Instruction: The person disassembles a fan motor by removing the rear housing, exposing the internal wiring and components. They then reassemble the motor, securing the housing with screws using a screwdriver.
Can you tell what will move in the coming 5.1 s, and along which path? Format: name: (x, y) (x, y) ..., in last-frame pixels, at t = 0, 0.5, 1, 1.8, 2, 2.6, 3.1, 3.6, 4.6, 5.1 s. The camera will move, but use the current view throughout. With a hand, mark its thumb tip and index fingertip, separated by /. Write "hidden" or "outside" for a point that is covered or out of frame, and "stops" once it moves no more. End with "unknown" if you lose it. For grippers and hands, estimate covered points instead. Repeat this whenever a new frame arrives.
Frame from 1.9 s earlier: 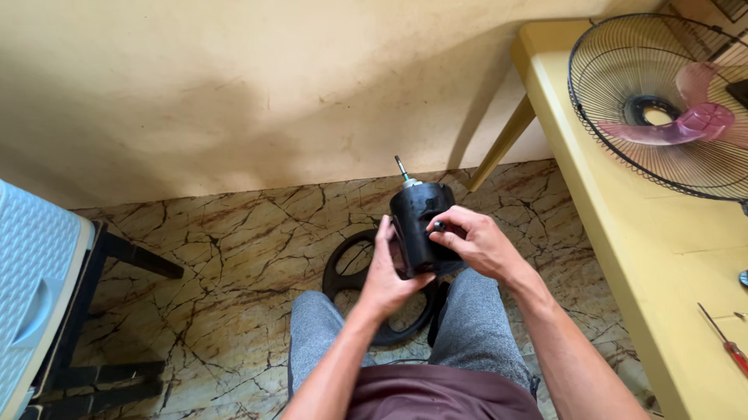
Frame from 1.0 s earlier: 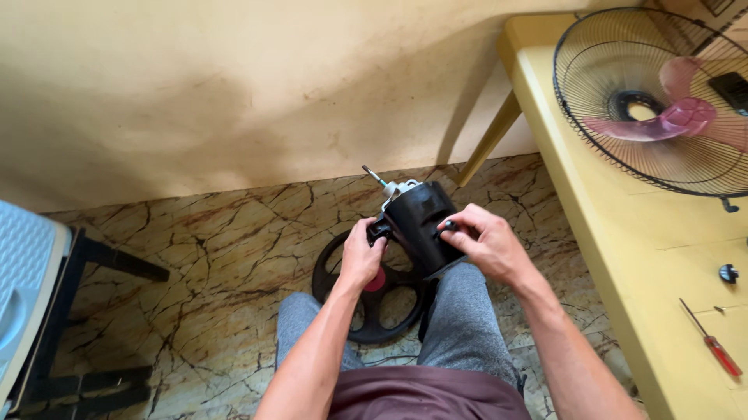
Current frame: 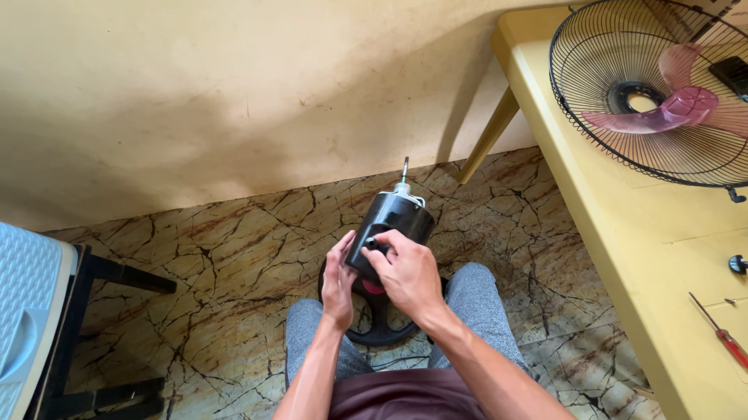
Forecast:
black plastic motor housing: (389, 237) (392, 232) (419, 234) (448, 211) (449, 205) (446, 232) (445, 266) (421, 271) (410, 276) (402, 276)
silver fan motor on stand: (399, 205) (403, 204) (407, 204) (409, 205) (407, 203) (407, 220) (410, 241) (406, 239) stops
left hand: (331, 254)/(350, 234) (358, 244)/(356, 220) (430, 298)/(398, 254) (400, 239)/(388, 217) (396, 237)/(390, 221) (390, 253)/(391, 235) (389, 269)/(388, 251) (395, 272)/(382, 251) (427, 332)/(382, 259) (387, 331)/(380, 256)
right hand: (368, 251)/(378, 243) (374, 247)/(366, 231) (423, 255)/(427, 243) (465, 215)/(470, 208) (467, 210)/(470, 202) (462, 242)/(465, 237) (451, 286)/(470, 288) (417, 304)/(434, 300) (407, 301)/(416, 290) (420, 291)/(417, 280)

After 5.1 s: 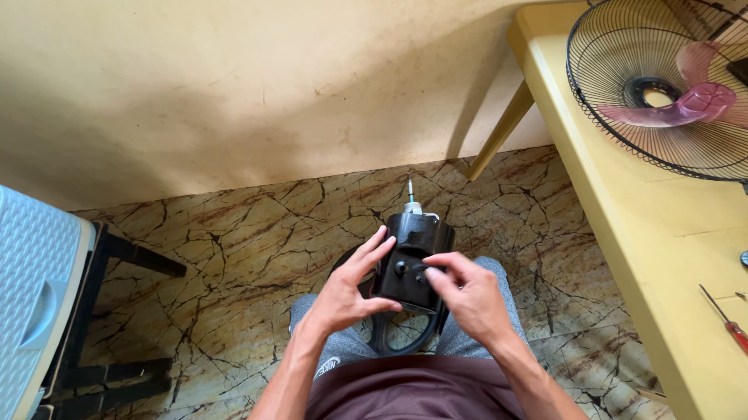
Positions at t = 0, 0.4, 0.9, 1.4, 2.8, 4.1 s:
black plastic motor housing: (413, 259) (396, 254) (395, 254) (410, 263) (458, 245) (471, 247)
silver fan motor on stand: (414, 219) (411, 216) (410, 215) (418, 223) (442, 207) (451, 209)
left hand: (397, 312)/(392, 239) (363, 290)/(363, 238) (355, 280)/(374, 253) (381, 291)/(391, 255) (464, 296)/(425, 233) (448, 227)/(432, 207)
right hand: (431, 273)/(427, 263) (443, 272)/(440, 255) (406, 277)/(400, 265) (417, 257)/(398, 258) (469, 245)/(457, 243) (501, 258)/(506, 280)

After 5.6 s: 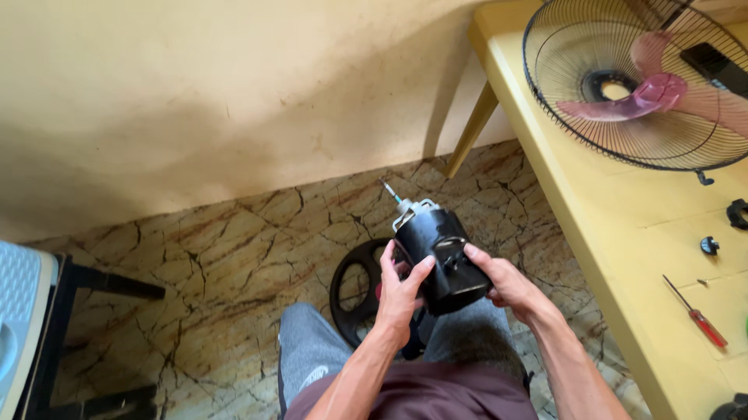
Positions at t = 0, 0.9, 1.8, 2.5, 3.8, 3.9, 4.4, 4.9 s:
black plastic motor housing: (443, 260) (446, 264) (502, 311) (395, 329) stops
silver fan motor on stand: (416, 217) (420, 213) (425, 222) (425, 222) (408, 226) (408, 225) (399, 220) (401, 223)
left hand: (428, 259)/(391, 241) (446, 248)/(403, 238) (433, 284)/(426, 277) (347, 273)/(354, 295) (387, 270)/(396, 260) (387, 268)/(394, 261) (388, 266)/(387, 265) (386, 269)/(388, 267)
right hand: (474, 244)/(485, 282) (473, 242)/(485, 288) (546, 302)/(533, 319) (432, 325)/(421, 319) (434, 254)/(426, 279) (431, 254)/(424, 281) (410, 256)/(403, 285) (392, 251)/(385, 276)

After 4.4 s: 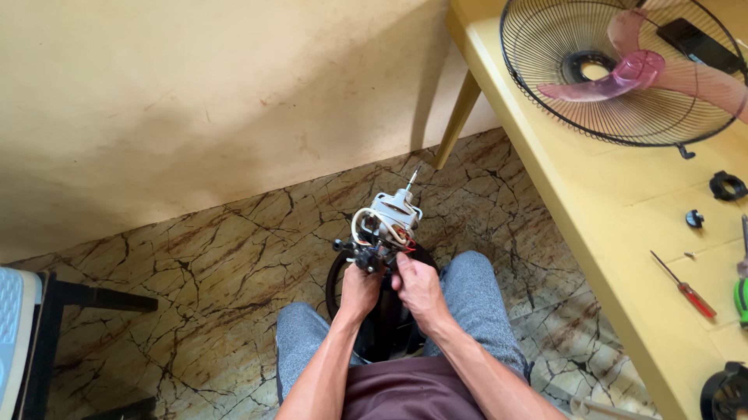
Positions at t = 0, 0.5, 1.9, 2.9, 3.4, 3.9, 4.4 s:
silver fan motor on stand: (390, 219) (392, 222) (410, 226) (407, 224) (411, 225) (409, 225) (403, 227)
left hand: (382, 266)/(382, 265) (381, 269)/(384, 267) (391, 273)/(401, 265) (396, 273)/(402, 267) (393, 286)/(386, 267) (394, 284)/(380, 252) (382, 276)/(367, 245)
right hand: (403, 254)/(398, 284) (385, 251)/(379, 276) (419, 267)/(412, 260) (406, 269)/(406, 269) (417, 283)/(413, 282) (437, 272)/(435, 264) (417, 272)/(419, 269)

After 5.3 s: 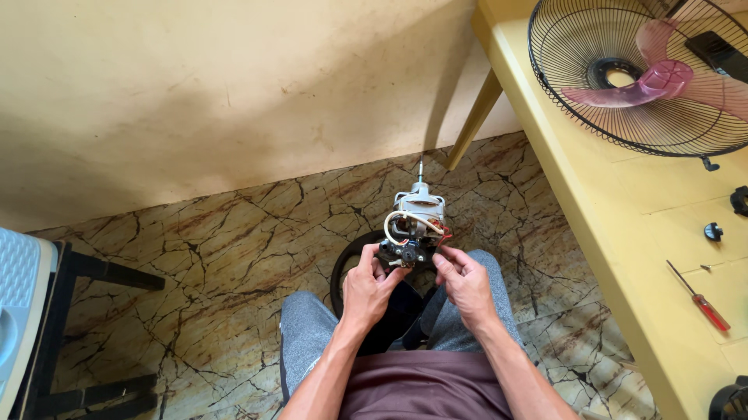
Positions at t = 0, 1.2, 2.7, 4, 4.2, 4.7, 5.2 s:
black plastic motor housing: (394, 317) (394, 317) (344, 294) (342, 314) (358, 320) (380, 299) (401, 284)
left hand: (405, 268)/(386, 252) (403, 264)/(379, 241) (338, 302)/(316, 263) (301, 299)/(325, 278) (320, 299)/(337, 285) (345, 294)/(357, 266) (374, 282)/(373, 253)
right hand: (436, 260)/(435, 250) (420, 269)/(437, 248) (369, 279)/(369, 285) (375, 303)/(378, 274) (396, 309)/(398, 301) (434, 287)/(428, 281) (457, 258)/(449, 271)

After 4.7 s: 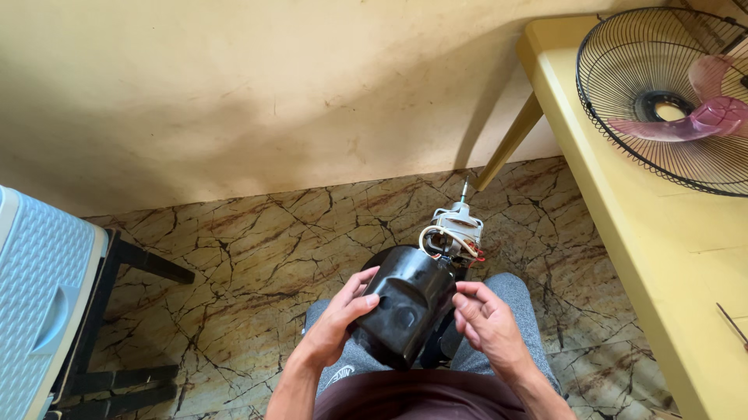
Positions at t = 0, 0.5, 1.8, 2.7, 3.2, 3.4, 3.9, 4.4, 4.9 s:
black plastic motor housing: (403, 306) (426, 294) (430, 296) (423, 288) (420, 268) (415, 269) (418, 277) (425, 273) (432, 266)
left hand: (374, 297)/(384, 271) (402, 288)/(401, 260) (405, 297)/(400, 266) (399, 281)/(401, 254) (393, 248)/(404, 238) (385, 246)/(398, 242) (390, 260)/(400, 249) (401, 257)/(409, 247) (412, 250)/(416, 242)
right hand: (460, 299)/(453, 292) (483, 272)/(473, 285) (485, 267)/(476, 277) (475, 271)/(469, 279) (473, 272)/(466, 278) (471, 271)/(466, 280) (466, 270)/(461, 277) (479, 276)/(462, 277) (484, 268)/(472, 273)

